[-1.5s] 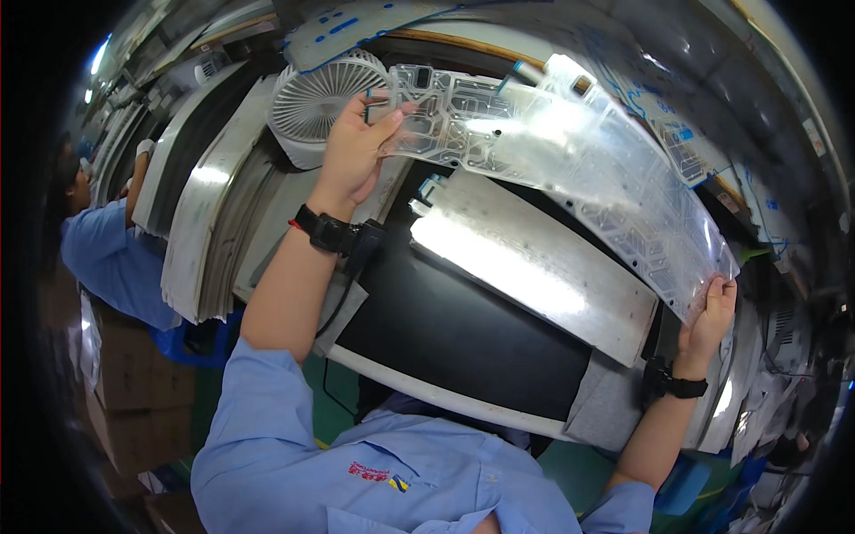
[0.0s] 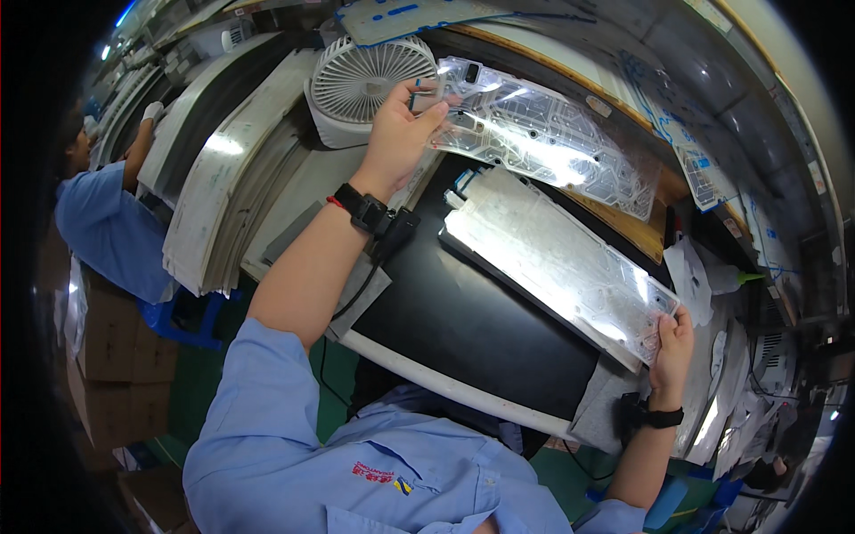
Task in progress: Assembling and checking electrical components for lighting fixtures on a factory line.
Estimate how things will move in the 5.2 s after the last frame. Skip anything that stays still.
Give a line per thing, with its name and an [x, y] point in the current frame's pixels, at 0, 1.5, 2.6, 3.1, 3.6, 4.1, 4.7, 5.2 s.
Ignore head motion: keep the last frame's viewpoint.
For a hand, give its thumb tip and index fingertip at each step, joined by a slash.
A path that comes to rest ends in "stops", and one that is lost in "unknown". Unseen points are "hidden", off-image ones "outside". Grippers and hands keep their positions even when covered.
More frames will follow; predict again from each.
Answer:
clear printed circuit membrane sheet: [545, 133] [580, 260] [557, 257] [551, 256] hidden hidden hidden hidden
left hand: [443, 107]/[438, 88] [483, 185]/[495, 182] [496, 159]/[507, 161] [498, 164]/[506, 157] [503, 157]/[506, 142] outside outside outside
right hand: [666, 314]/[667, 302] [675, 324]/[672, 315] [650, 312]/[668, 289] [614, 342]/[659, 282] [599, 358]/[645, 288] [649, 329]/[682, 286] [660, 313]/[686, 265] [653, 317]/[673, 272]

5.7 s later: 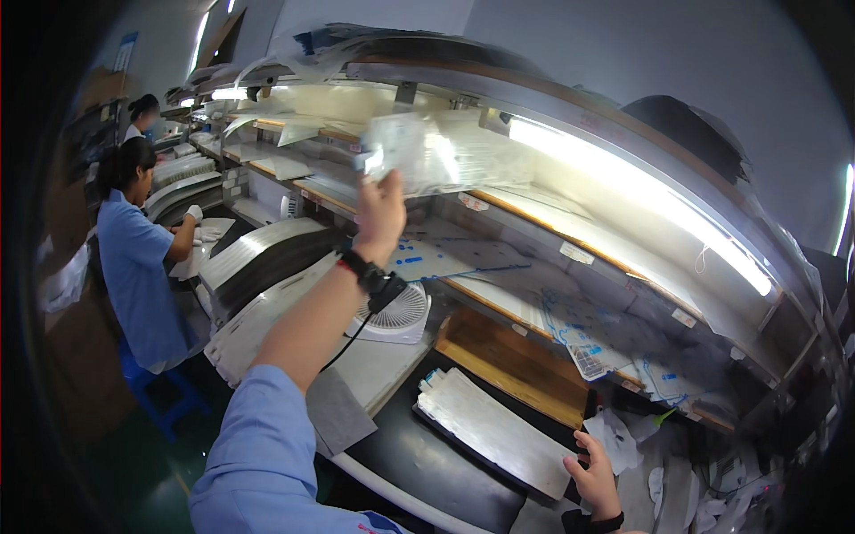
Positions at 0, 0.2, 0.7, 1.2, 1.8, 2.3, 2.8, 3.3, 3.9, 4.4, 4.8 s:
bunch of translucent circuit membrane sheets: [448, 155] [403, 176] [543, 383] [518, 406] [497, 420] [492, 420] [504, 407] [505, 406] [507, 408] [518, 402] [515, 386]
left hand: [391, 171]/[392, 168] [360, 202]/[369, 193] [431, 347]/[445, 337] [473, 359]/[470, 347] [454, 357]/[458, 348] [447, 353]/[453, 351] [453, 359]/[456, 353] [452, 362]/[454, 356] [454, 367]/[456, 359] [450, 358]/[452, 336] [450, 353]/[450, 354]
right hand: [564, 461]/[576, 434] [562, 461]/[575, 433] [629, 452]/[581, 408] [593, 455]/[602, 430] [555, 473]/[582, 440] [545, 490]/[551, 464] [580, 440]/[576, 436] [586, 441]/[583, 437] [579, 443]/[586, 430] [596, 440]/[618, 423] [583, 442]/[589, 432]

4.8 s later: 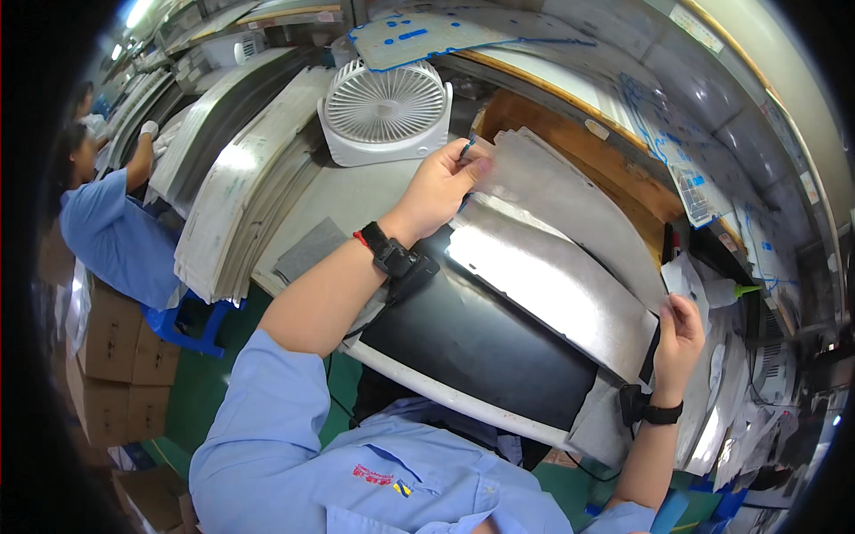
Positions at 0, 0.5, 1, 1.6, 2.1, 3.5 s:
bunch of translucent circuit membrane sheets: [581, 211] [594, 243] [637, 268] [639, 272] [647, 262] [564, 297]
left hand: [489, 168]/[490, 167] [496, 197]/[496, 179] [486, 210]/[484, 191] [477, 201]/[461, 195] [485, 191]/[491, 181] [493, 227]/[490, 228]
right hand: [667, 310]/[676, 297] [679, 319]/[687, 301] [704, 354]/[712, 342] [689, 368]/[707, 357] [708, 369]/[727, 360] [681, 322]/[666, 307]

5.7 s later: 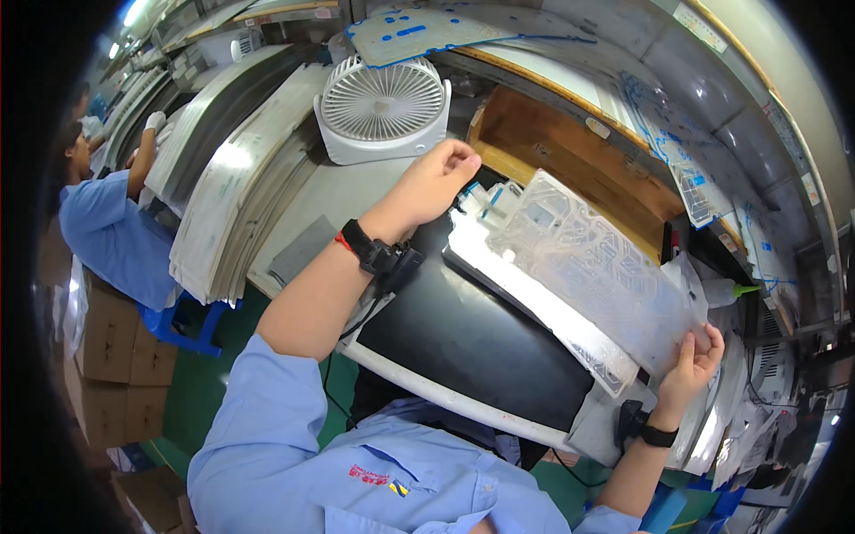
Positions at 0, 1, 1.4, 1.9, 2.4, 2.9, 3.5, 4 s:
bunch of translucent circuit membrane sheets: [604, 270] [602, 278] [645, 257] [568, 280] [565, 276] [561, 280] hidden hidden
clear printed circuit membrane sheet: hidden [559, 270] [541, 163] [570, 128] [571, 136] [589, 190] [589, 219] [566, 258]
left hand: [489, 182]/[486, 174] [493, 180]/[500, 168] [460, 138]/[463, 128] [426, 117]/[427, 107] [435, 120]/[436, 109] [458, 136]/[480, 130] [482, 170]/[497, 167] [470, 215]/[483, 222]
right hand: [685, 338]/[701, 324] [694, 365]/[716, 360] [706, 365]/[725, 364] [658, 333]/[672, 316] [652, 320]/[664, 306] [659, 313]/[664, 299] [676, 321]/[681, 316] [653, 320]/[670, 298]

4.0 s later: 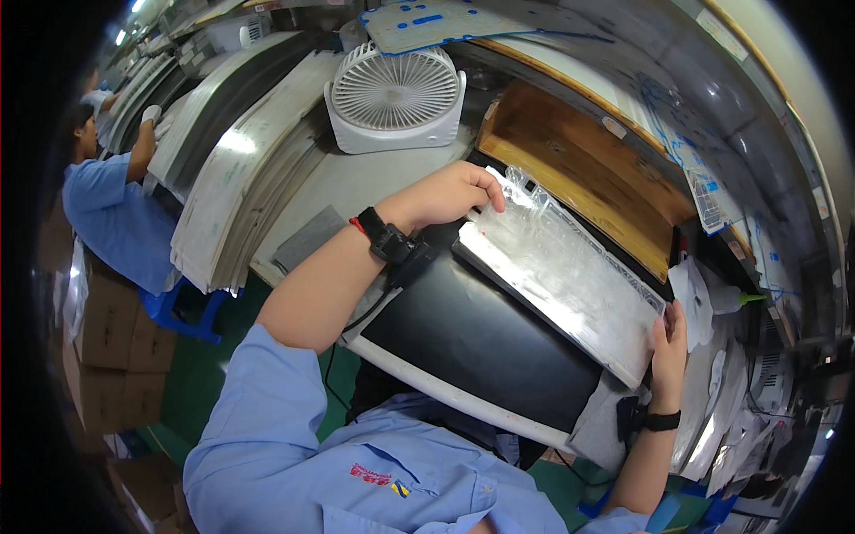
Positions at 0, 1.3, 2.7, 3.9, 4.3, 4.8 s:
left hand: [480, 210]/[492, 217] [499, 195]/[498, 173] [505, 197]/[505, 180] [504, 182]/[510, 167] stops

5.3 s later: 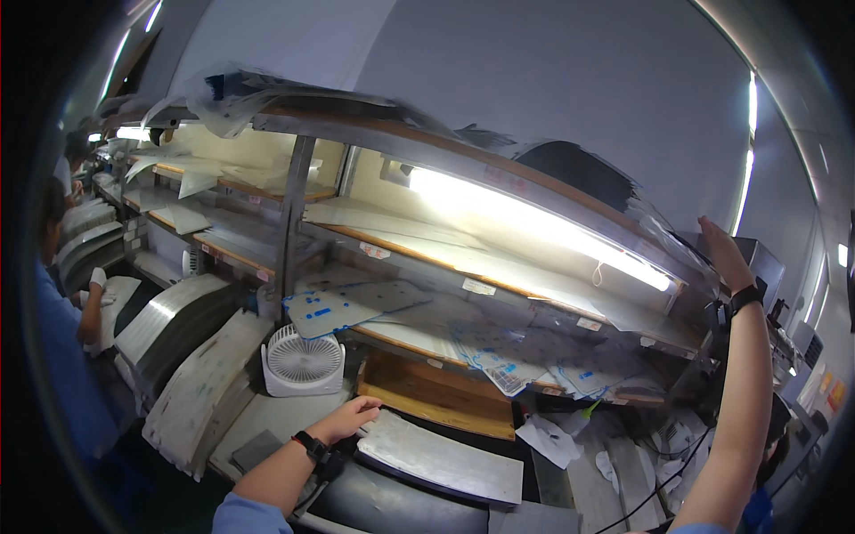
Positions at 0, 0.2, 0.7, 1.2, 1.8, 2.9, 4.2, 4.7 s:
left hand: [376, 413]/[379, 406] [376, 413]/[378, 405] [373, 413]/[377, 407] [372, 412]/[376, 407] [375, 415]/[378, 408] [376, 417]/[367, 409] [373, 412]/[373, 422] [382, 415]/[371, 424]
right hand: [701, 222]/[695, 225] [692, 247]/[697, 255] [733, 275]/[728, 269] [723, 280]/[717, 269] [680, 242]/[681, 237] [583, 427]/[590, 405] [511, 486]/[514, 471] [510, 486]/[515, 471]

